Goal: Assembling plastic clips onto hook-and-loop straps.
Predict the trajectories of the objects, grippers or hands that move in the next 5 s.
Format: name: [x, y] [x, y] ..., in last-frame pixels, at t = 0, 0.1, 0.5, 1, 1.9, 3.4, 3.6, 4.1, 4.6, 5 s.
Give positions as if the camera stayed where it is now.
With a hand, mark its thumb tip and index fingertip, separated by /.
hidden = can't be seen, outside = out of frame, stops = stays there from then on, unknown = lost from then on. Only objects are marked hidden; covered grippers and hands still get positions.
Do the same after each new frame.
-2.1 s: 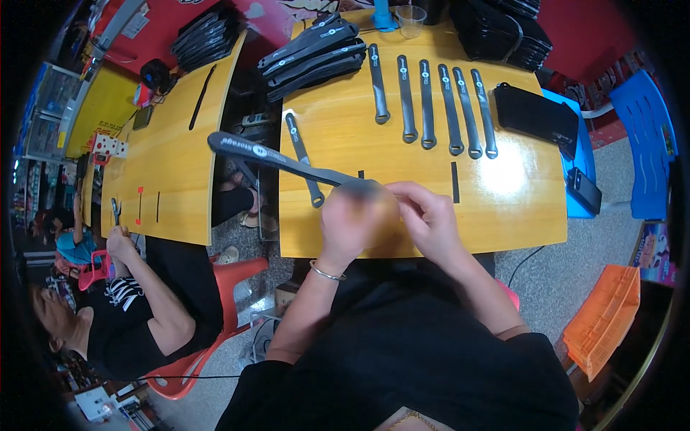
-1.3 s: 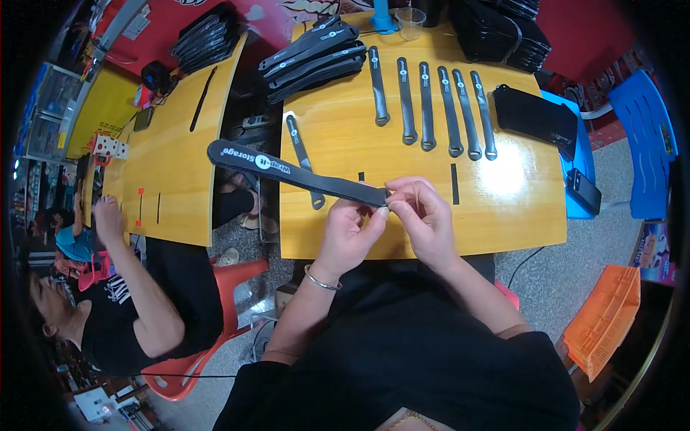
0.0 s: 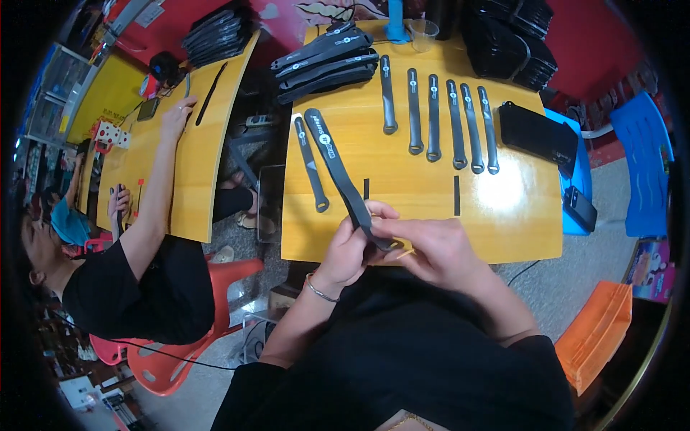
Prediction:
dark grey hook-and-loop strap with white logo: [344, 181] [349, 180] [389, 228] [251, 191] [268, 185] [288, 204] [289, 213] [310, 215] [319, 227] [328, 238]
dark grey hook-and-loop strap with white logo: hidden hidden [480, 151] [368, 98] [348, 140] stops
thin wooden stick: [401, 254] [394, 253] hidden hidden hidden hidden hidden [382, 210] [387, 204] [384, 205]
left hand: [379, 215]/[391, 212] [374, 206]/[389, 203] [364, 251]/[369, 268] [260, 215]/[286, 220] [278, 200]/[300, 187] [368, 202]/[354, 181] [373, 203]/[359, 183] [368, 193]/[375, 202] [368, 188]/[377, 204] [363, 196]/[375, 211]
right hand: [399, 246]/[385, 224] [396, 247]/[377, 223] [545, 104]/[531, 90] [382, 94]/[369, 79] [357, 180]/[351, 157] [397, 223]/[384, 201] [394, 220]/[384, 199] [399, 212]/[389, 196] [397, 206]/[395, 192] [394, 205]/[390, 183]

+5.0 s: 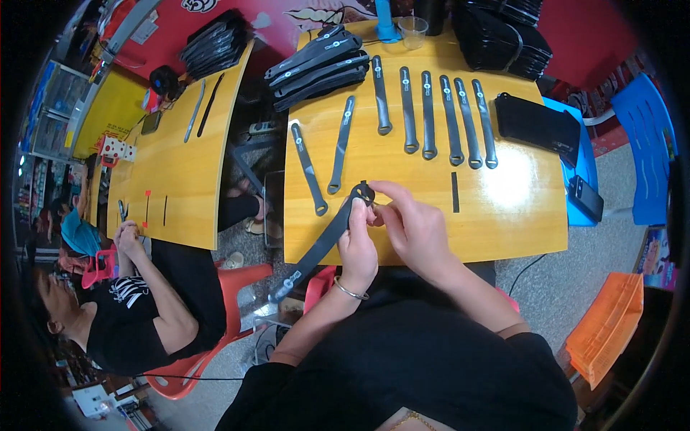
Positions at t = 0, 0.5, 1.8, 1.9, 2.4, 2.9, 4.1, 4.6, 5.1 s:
dark grey hook-and-loop strap with white logo: [325, 241] [316, 246] [305, 179] [309, 172] [321, 154] [335, 173] [380, 185] [330, 209] [351, 224]
thin wooden stick: [377, 206] [379, 211] hidden hidden hidden hidden [502, 273] [540, 162] [537, 157]
left hand: [357, 198]/[370, 213] [366, 204]/[376, 204] [384, 210]/[373, 212] [383, 212]/[373, 215] [378, 221]/[372, 222] [384, 234]/[366, 235] [387, 237]/[402, 228] [341, 221]/[357, 220] [359, 241]/[377, 241]
right hand: [388, 206]/[382, 184] [390, 210]/[378, 181] [389, 218]/[380, 199] [389, 220]/[380, 201] [390, 219]/[382, 209] [398, 221]/[391, 215] [440, 262]/[432, 243] [532, 161]/[530, 158] [486, 162]/[483, 149]

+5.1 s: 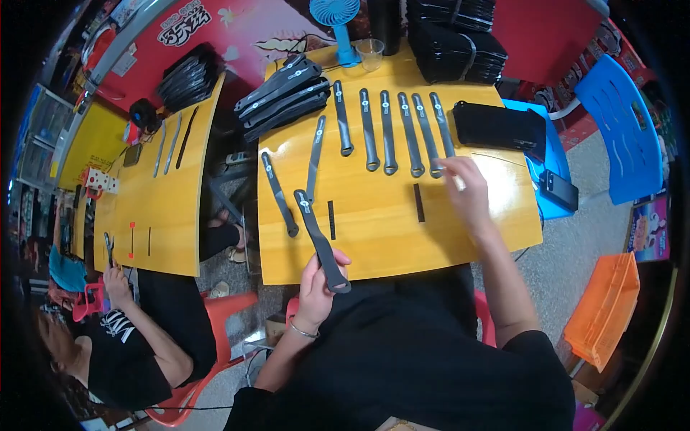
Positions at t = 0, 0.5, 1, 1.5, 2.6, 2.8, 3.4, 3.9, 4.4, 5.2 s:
dark grey hook-and-loop strap with white logo: [320, 242] [315, 241] [402, 286] [330, 257] [382, 231] [371, 211] [373, 199] stops
dark grey hook-and-loop strap with white logo: hidden hidden [505, 234] [591, 180] [498, 206] stops
left hand: [329, 258]/[346, 256] [332, 270]/[348, 273] [365, 305]/[355, 304] [313, 289]/[320, 294] [351, 242]/[356, 236] [337, 215]/[336, 208] [330, 203]/[328, 197] [327, 199]/[330, 195] [329, 202]/[331, 195] [331, 205]/[333, 197]
right hand: [448, 171]/[443, 159] [351, 289]/[318, 281] [569, 191]/[533, 179] [616, 181]/[597, 150] [432, 216]/[421, 212] [430, 200]/[424, 196] [429, 191]/[426, 186] [428, 187]/[431, 186] [429, 185]/[438, 182] [428, 188]/[439, 183]

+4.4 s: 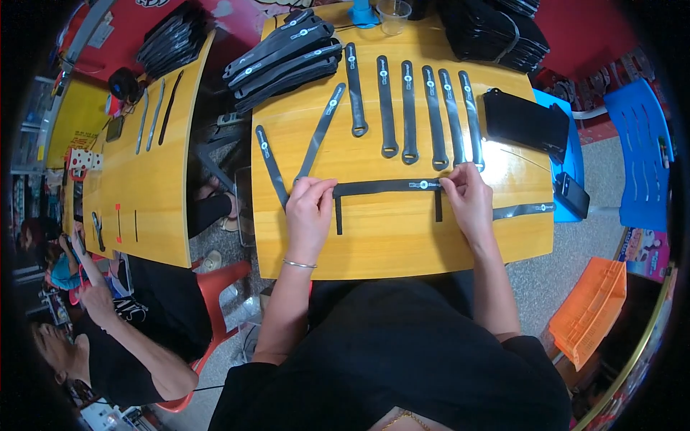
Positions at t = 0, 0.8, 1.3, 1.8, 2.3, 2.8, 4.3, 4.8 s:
dark grey hook-and-loop strap with white logo: [517, 210] [517, 210] [517, 210] [521, 211] [472, 238] [390, 211] [386, 193] [386, 194]
left hand: [333, 188]/[335, 181] [335, 191]/[337, 182] [369, 207]/[366, 181] [383, 223]/[382, 194] [428, 234]/[426, 220] [345, 211]/[344, 206] [330, 193]/[328, 190] [329, 193]/[328, 190]
right hand: [448, 177]/[458, 174] [446, 179]/[460, 176] [403, 218]/[408, 182] [500, 216]/[506, 198] [433, 238]/[436, 227] [458, 203]/[453, 200] [451, 187]/[450, 182] [450, 188]/[450, 183]

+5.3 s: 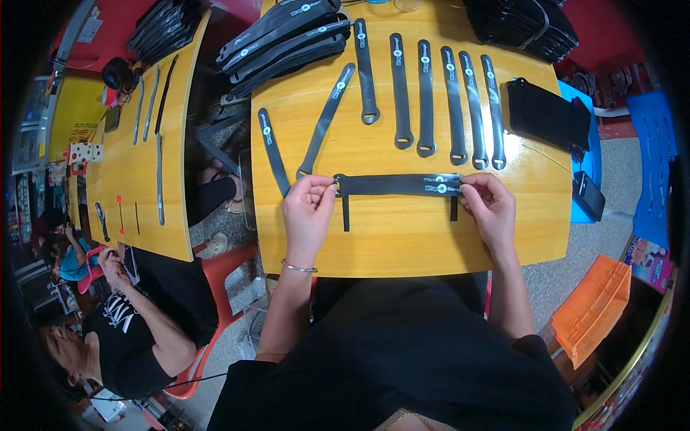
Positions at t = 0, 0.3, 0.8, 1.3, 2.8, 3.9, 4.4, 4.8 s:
right hand: [466, 184]/[466, 178] [466, 184]/[466, 177] [464, 182]/[475, 184] [462, 182]/[477, 186] [461, 180]/[477, 185] [467, 180]/[479, 179] [410, 229]/[430, 181] [459, 209]/[471, 179]

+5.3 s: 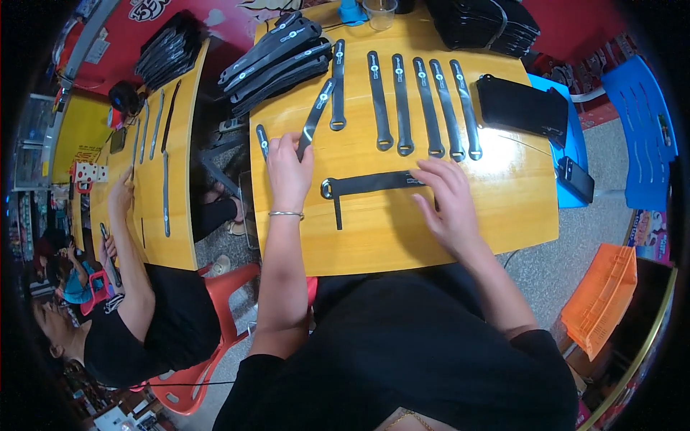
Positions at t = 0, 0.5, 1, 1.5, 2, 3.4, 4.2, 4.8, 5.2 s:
dark grey hook-and-loop strap with white logo: [312, 123] [313, 117] [255, 95] [350, 162] [391, 225] [386, 191] stops
dark grey hook-and-loop strap with white logo: [337, 86] [341, 77] [350, 80] [348, 86] stops
left hand: [309, 147]/[298, 134] [310, 144]/[301, 146] [226, 121]/[229, 140] [314, 210]/[316, 218] [361, 234]/[362, 231] unknown
right hand: [417, 194]/[420, 165] [339, 137]/[344, 104] [346, 138]/[351, 102] [397, 102]/[363, 108] [454, 214]/[442, 209] [452, 181]/[450, 177] stops

